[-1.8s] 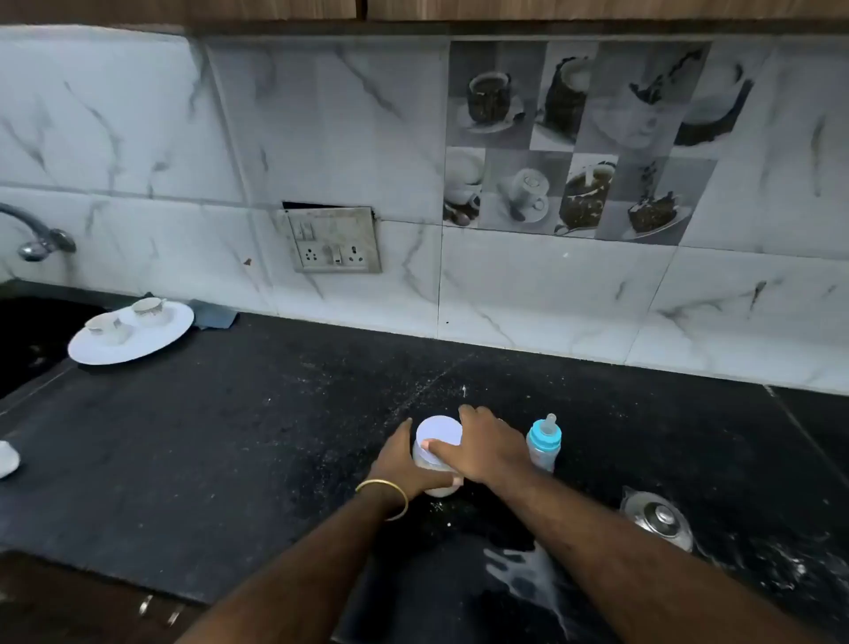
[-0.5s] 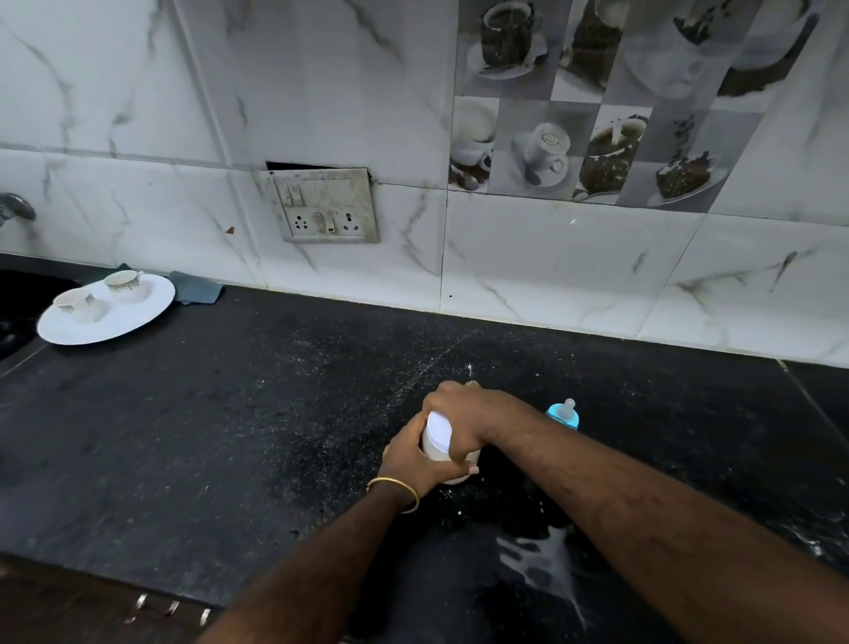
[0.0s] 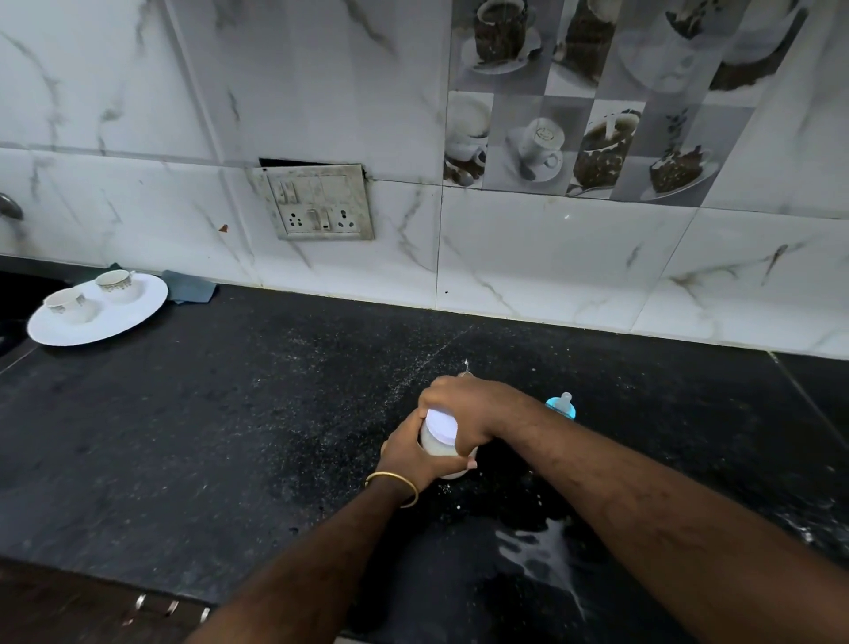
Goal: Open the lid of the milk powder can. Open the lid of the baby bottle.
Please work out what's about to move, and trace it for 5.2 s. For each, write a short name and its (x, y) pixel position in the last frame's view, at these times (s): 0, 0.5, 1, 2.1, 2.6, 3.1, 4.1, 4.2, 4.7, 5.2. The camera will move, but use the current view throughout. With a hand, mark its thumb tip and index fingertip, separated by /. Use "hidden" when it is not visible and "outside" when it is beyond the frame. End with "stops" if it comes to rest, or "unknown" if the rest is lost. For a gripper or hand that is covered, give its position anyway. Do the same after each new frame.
lavender round jar lid: (443, 424) (488, 397) (476, 437) stops
blue bottle cap with nipple: (560, 408) (560, 408) (560, 408) (560, 408) (567, 407) (572, 405) (569, 403) (579, 394) (581, 449) (579, 449)
left hand: (477, 467)/(447, 417) (469, 469)/(443, 417) (459, 475)/(434, 420) (572, 457)/(545, 413) (583, 446)/(559, 419) (586, 455)/(556, 424) (565, 459)/(542, 422) (562, 457)/(537, 421) (559, 462)/(533, 425) (573, 459)/(544, 418)
right hand: (469, 453)/(425, 414) (474, 422)/(489, 378) (461, 456)/(478, 418) (560, 418)/(582, 382) (547, 418)/(567, 412) (548, 418)/(580, 417) (577, 428)/(546, 392) (579, 422)/(557, 379) (593, 471)/(563, 435) (597, 474)/(560, 431)

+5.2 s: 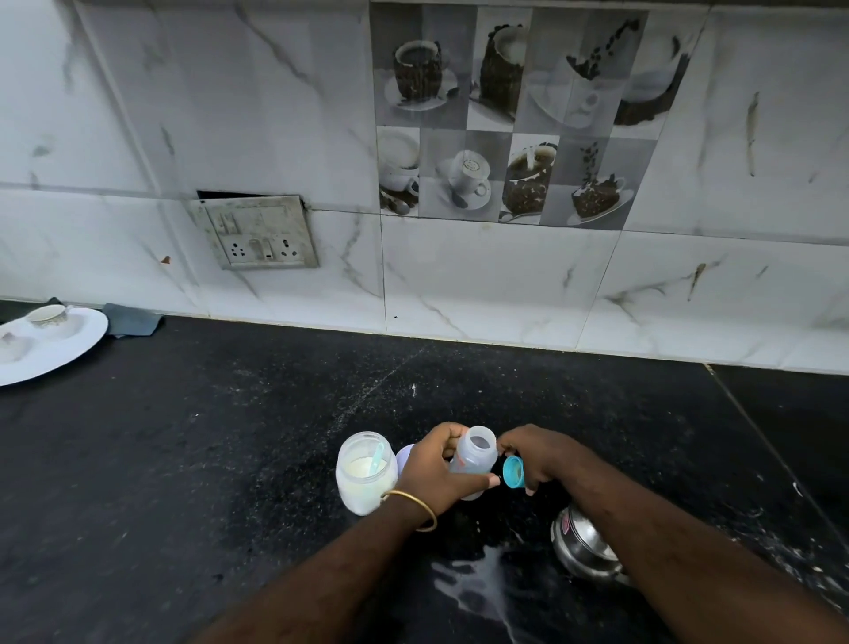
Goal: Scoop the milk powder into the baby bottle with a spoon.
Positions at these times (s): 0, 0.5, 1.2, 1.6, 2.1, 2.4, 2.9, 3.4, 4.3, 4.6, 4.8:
clear baby bottle: (475, 457) (389, 369) (300, 414) (302, 415) (303, 421) (302, 421) (308, 414) (314, 403) (334, 394) (349, 398) (353, 398)
blue bottle cap with nipple: (513, 471) (493, 478) stops
small mint measuring scoop: (377, 457) (377, 457) (366, 457) (359, 457) (361, 454) (362, 453) (364, 450) (372, 437) (382, 362) (369, 351) (368, 362)
left hand: (498, 483)/(472, 442) (412, 389)/(385, 352) (324, 432)/(298, 398) (327, 432)/(300, 399) (328, 439)/(301, 403) (329, 438)/(301, 403) (333, 432)/(307, 397) (338, 419)/(313, 387) (356, 412)/(333, 376) (372, 417)/(350, 379) (375, 416)/(353, 380)
right hand: (533, 496)/(500, 454) (432, 425)/(428, 411) (375, 451)/(370, 433) (363, 442)/(360, 439) (360, 462)/(366, 458) (361, 454)/(375, 460) (382, 431)/(391, 441) (395, 426)/(397, 435) (410, 363)/(411, 367) (401, 343)/(401, 350) (398, 349)/(399, 363)

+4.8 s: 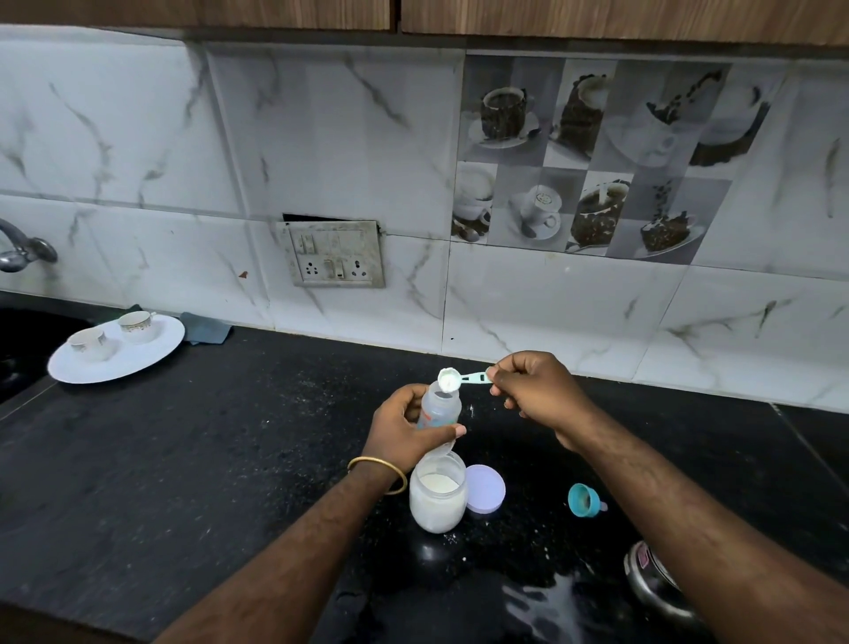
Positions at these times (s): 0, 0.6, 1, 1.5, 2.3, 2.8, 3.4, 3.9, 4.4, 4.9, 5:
clear baby bottle: (439, 414) (442, 416) (442, 416) (443, 417) (442, 415) (442, 415) (443, 413) (438, 413) (414, 416) stops
small mint measuring scoop: (460, 380) (455, 388) (456, 388) (457, 391) (456, 389) (461, 386) (457, 388) (471, 378) (460, 444) (437, 480) (437, 479)
left hand: (461, 433)/(437, 397) (463, 433)/(441, 401) (462, 433)/(440, 401) (465, 434)/(442, 401) (463, 434)/(442, 401) (463, 435)/(441, 399) (465, 429)/(442, 396) (459, 430)/(437, 398) (435, 432)/(411, 402) stops
right hand: (490, 369)/(490, 383) (486, 400)/(483, 392) (492, 408)/(484, 395) (490, 405)/(485, 398) (486, 406)/(484, 402) (491, 395)/(487, 400) (490, 408)/(485, 397) (500, 392)/(494, 394) (489, 442)/(482, 448) (442, 478)/(444, 478) (442, 476)/(442, 476)

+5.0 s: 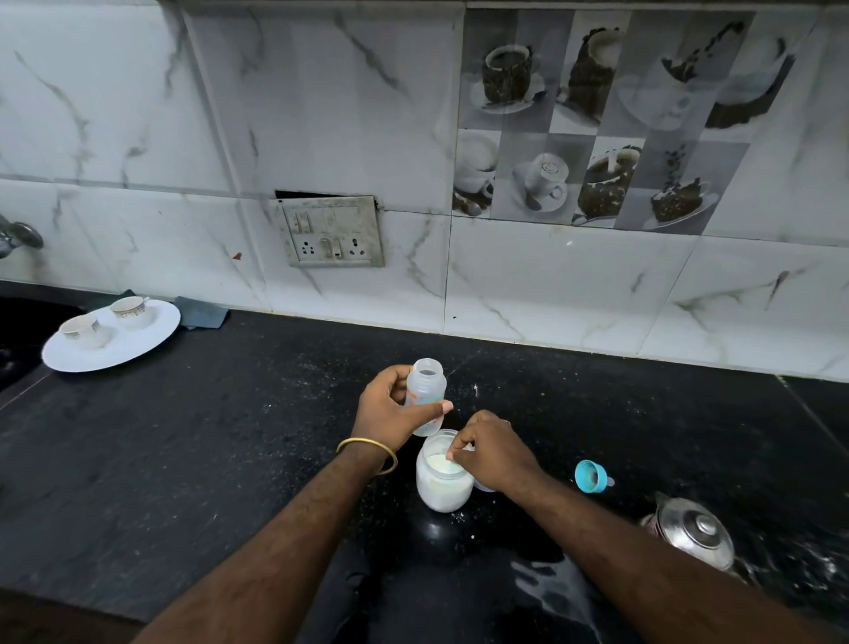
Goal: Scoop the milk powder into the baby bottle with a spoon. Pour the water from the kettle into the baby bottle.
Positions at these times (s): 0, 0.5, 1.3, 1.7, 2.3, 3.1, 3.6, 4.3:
clear baby bottle: (424, 394) (527, 386) (567, 492) (569, 490) (575, 490) (584, 464) (578, 462) (586, 467)
small steel kettle: (690, 536) (690, 536) (690, 536) (709, 542) (707, 539) (680, 462) (672, 448) (672, 438)
left hand: (447, 410)/(421, 381) (549, 404)/(528, 367) (574, 522)/(574, 466) (594, 516)/(571, 469) (593, 518)/(582, 472) (600, 494)/(595, 451) (597, 491)/(590, 448) (606, 496)/(596, 451)
right hand: (450, 457)/(449, 456) (554, 442)/(556, 430) (746, 544)/(749, 562) (739, 572)/(726, 600) (733, 559)/(726, 587) (674, 438)/(714, 461) (654, 426)/(698, 431) (637, 416)/(686, 412)

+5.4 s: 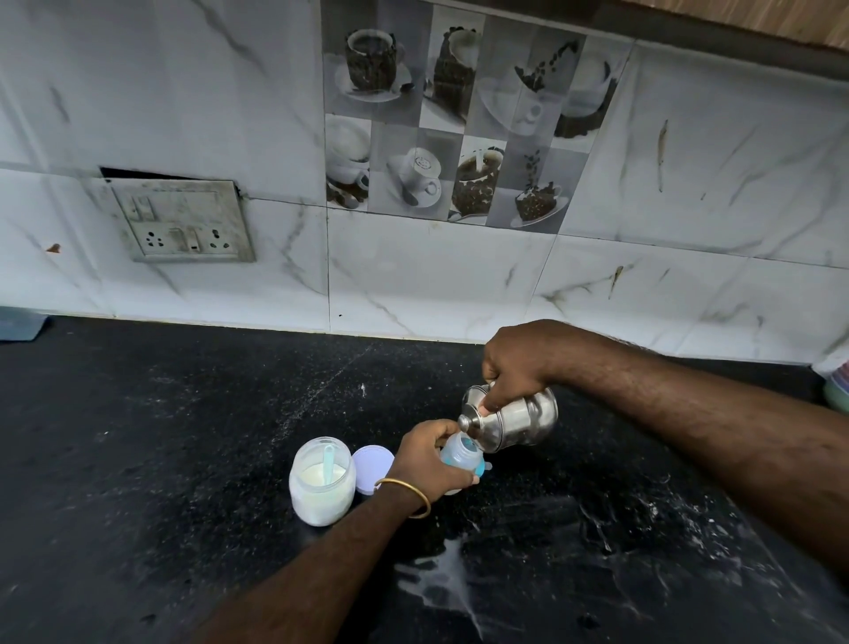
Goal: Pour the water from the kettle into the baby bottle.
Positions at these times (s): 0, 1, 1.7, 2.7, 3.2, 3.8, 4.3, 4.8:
small steel kettle: (511, 417) (509, 411) (505, 410) (496, 413) (496, 415) (496, 417) (512, 424) (529, 454)
right hand: (480, 407)/(511, 394) (476, 403)/(507, 388) (475, 405)/(502, 387) (470, 406)/(476, 390) unknown

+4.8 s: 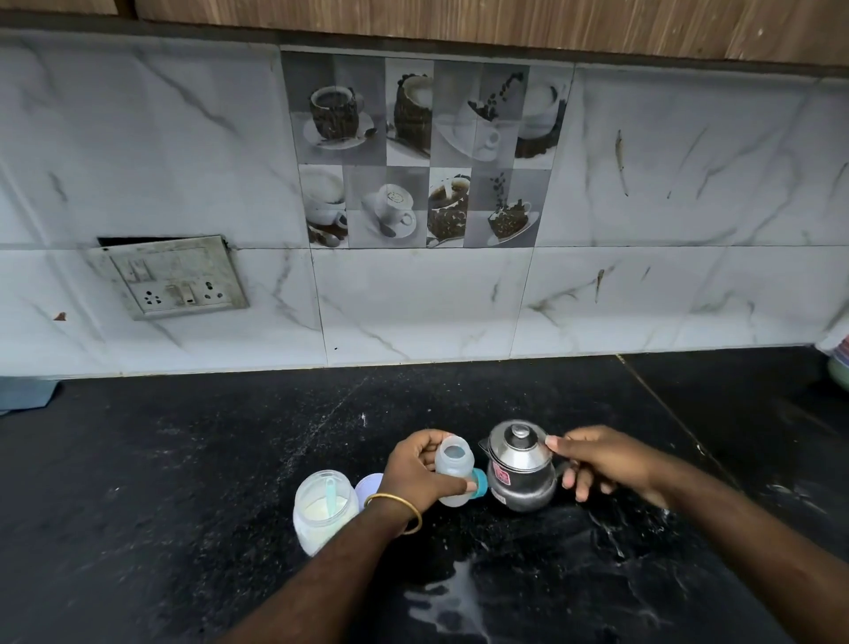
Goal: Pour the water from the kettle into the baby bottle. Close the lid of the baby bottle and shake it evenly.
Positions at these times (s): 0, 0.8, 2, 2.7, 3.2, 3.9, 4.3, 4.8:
blue bottle cap with nipple: (479, 483) (479, 483) (473, 457) (472, 444) (461, 446) (460, 451) (458, 451) (452, 440)
small steel kettle: (521, 466) (553, 520) stops
right hand: (549, 441)/(556, 466) (584, 513)/(593, 544) (477, 490)/(458, 459) (488, 456)/(452, 442) (468, 464)/(454, 437) (467, 467)/(447, 438) (466, 466)/(452, 441) (447, 451)/(457, 428)

